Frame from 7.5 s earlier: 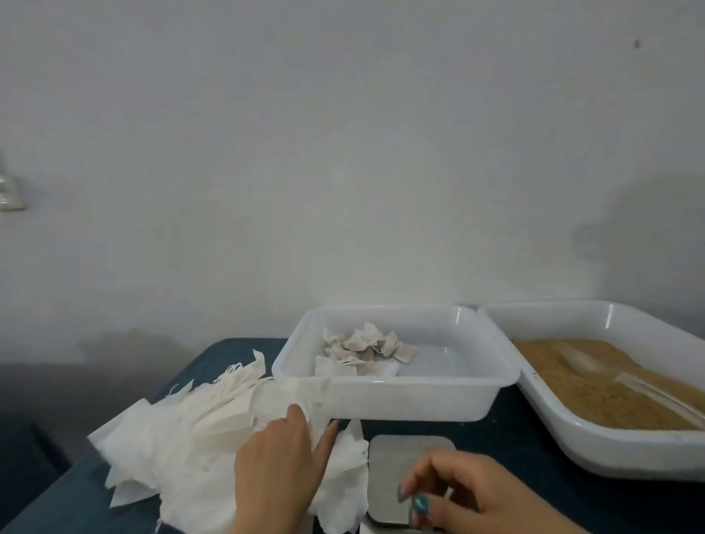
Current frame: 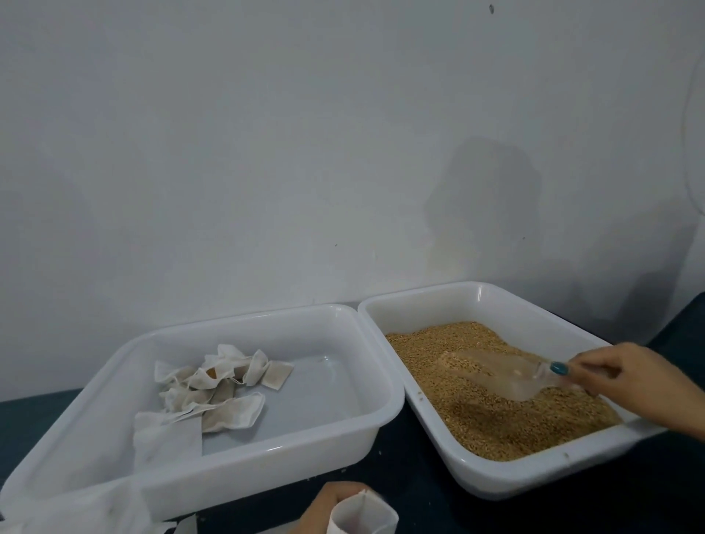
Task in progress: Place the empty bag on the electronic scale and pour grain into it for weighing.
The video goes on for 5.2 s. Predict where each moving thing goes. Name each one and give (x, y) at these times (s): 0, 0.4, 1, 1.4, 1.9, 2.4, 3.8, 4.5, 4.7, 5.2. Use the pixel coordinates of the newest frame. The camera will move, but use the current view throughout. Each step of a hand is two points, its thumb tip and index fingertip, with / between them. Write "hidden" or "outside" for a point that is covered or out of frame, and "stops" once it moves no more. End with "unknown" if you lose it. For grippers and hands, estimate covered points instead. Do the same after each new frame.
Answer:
clear plastic scoop: (520, 377) (433, 386) (358, 445) (361, 455) (367, 457) (366, 436) (472, 382) stops
right hand: (569, 369)/(559, 386) (489, 369)/(469, 373) (389, 416)/(381, 402) (394, 438)/(386, 409) (387, 455)/(391, 406) (384, 437)/(396, 403) outside/(243, 530) (320, 500)/(312, 512) (325, 498)/(318, 518) (324, 504)/(318, 514)

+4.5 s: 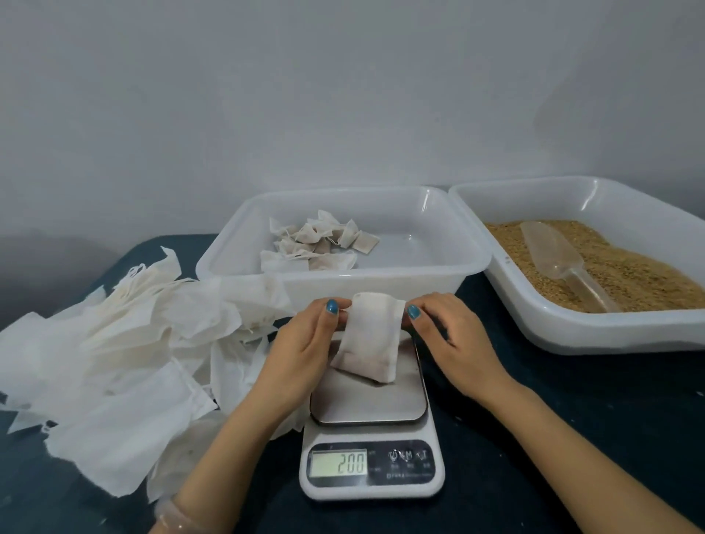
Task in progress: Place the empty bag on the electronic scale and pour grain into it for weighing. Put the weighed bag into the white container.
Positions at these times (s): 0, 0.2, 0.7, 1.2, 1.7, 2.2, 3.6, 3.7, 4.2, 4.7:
small white filter bag: (370, 337) (370, 338) (373, 338) (377, 317) (317, 265) (328, 262) stops
small white filter bag: hidden hidden hidden hidden hidden hidden (372, 302) (368, 302) (374, 307) (390, 297)
left hand: (333, 299)/(359, 303) (332, 305)/(350, 301) (349, 318)/(351, 302) (366, 317)/(365, 302) (315, 266)/(301, 266) (317, 269)/(312, 264) (361, 285)/(342, 305) (358, 286)/(338, 309) (358, 292)/(358, 293) (347, 294)/(360, 289)
right hand: (413, 306)/(402, 320) (416, 309)/(406, 327) (415, 312)/(405, 326) (398, 299)/(397, 295) (393, 318)/(379, 313) (396, 321)/(380, 312) (404, 300)/(394, 290) (403, 306)/(397, 296) (402, 317)/(401, 307) (414, 300)/(419, 284)

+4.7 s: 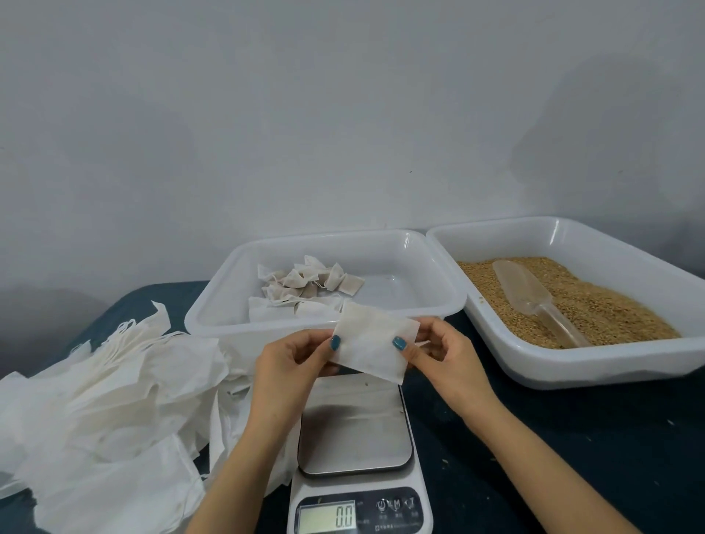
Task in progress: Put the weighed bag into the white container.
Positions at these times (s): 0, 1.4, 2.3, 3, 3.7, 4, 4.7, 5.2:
small white filter bag: (373, 342) (370, 351) (382, 355) (380, 358) (369, 372) (364, 368) (369, 374) (369, 365)
left hand: (332, 341)/(344, 336) (379, 371)/(375, 363) (382, 365)/(376, 354) (384, 379)/(378, 340) (372, 388)/(357, 352) (376, 382)/(355, 349) (397, 391)/(383, 372) (389, 379)/(381, 366)
right hand: (396, 344)/(400, 328) (376, 358)/(374, 356) (380, 361)/(399, 361) (388, 359)/(402, 362) (381, 369)/(385, 363) (370, 377)/(366, 370) (375, 362)/(375, 362) (525, 292)/(551, 276)

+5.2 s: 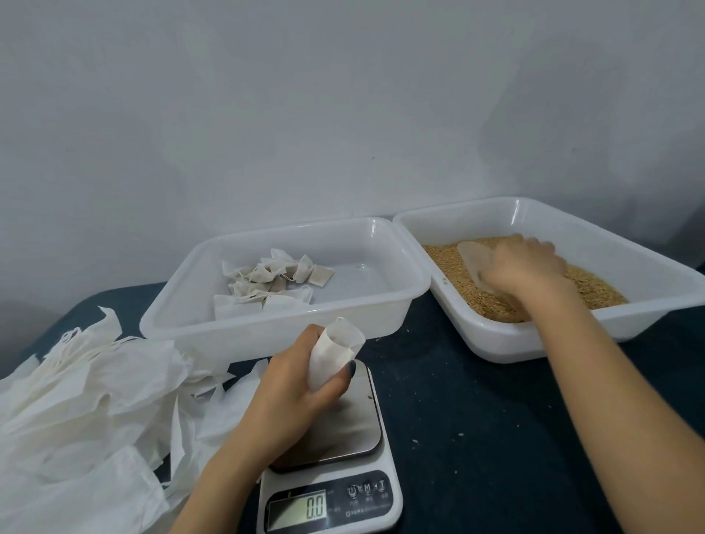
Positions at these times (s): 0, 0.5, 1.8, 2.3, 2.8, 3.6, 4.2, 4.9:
clear plastic scoop: (490, 270) (492, 263) (395, 249) (385, 298) (376, 305) (370, 300) (373, 311) (476, 273)
small white filter bag: (333, 355) (330, 354) (311, 348) (310, 352) (323, 366) (319, 366) (309, 358) (302, 348)
left hand: (354, 366)/(345, 354) (349, 371)/(340, 352) (329, 355)/(326, 346) (326, 368)/(319, 348) (338, 381)/(329, 352) (339, 371)/(330, 353) (327, 359)/(332, 347) (315, 327)/(323, 344)
right hand: (486, 270)/(510, 253) (519, 275)/(522, 272) (429, 253)/(419, 247) (422, 281)/(406, 271) (401, 277)/(381, 262) (394, 269)/(374, 249) (414, 298)/(395, 287) (496, 274)/(513, 289)

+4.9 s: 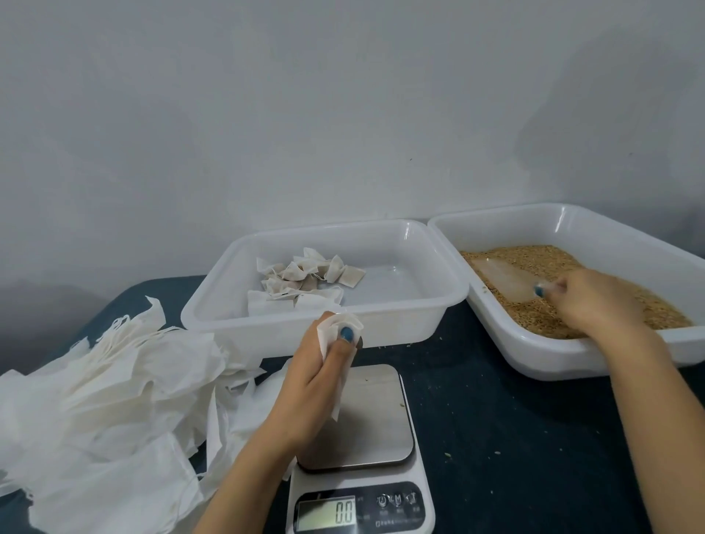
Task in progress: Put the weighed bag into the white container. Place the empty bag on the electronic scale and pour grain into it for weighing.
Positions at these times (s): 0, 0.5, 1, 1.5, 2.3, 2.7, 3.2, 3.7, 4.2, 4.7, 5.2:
small white filter bag: (338, 350) (353, 374) (340, 404) (336, 401) (326, 354) (254, 293) hidden hidden hidden hidden hidden
small white filter bag: hidden hidden hidden hidden hidden hidden hidden (281, 385) (350, 373) (369, 356) (356, 342)
left hand: (353, 330)/(359, 348) (353, 340)/(366, 343) (340, 348)/(343, 334) (324, 346)/(333, 337) (324, 328)/(329, 298) (242, 282)/(257, 283) (248, 301)/(255, 310) (284, 360)/(271, 363) (361, 335)/(355, 331) (375, 364)/(365, 346) (371, 365)/(365, 361)
right hand: (541, 285)/(559, 302) (390, 325)/(375, 309) (373, 353)/(368, 355) (381, 348)/(391, 375) (379, 348)/(389, 376) (376, 354)/(386, 381) (377, 354)/(387, 379) (375, 354)/(384, 379) (366, 347)/(366, 348) (366, 353)/(367, 348) (373, 347)/(386, 340)

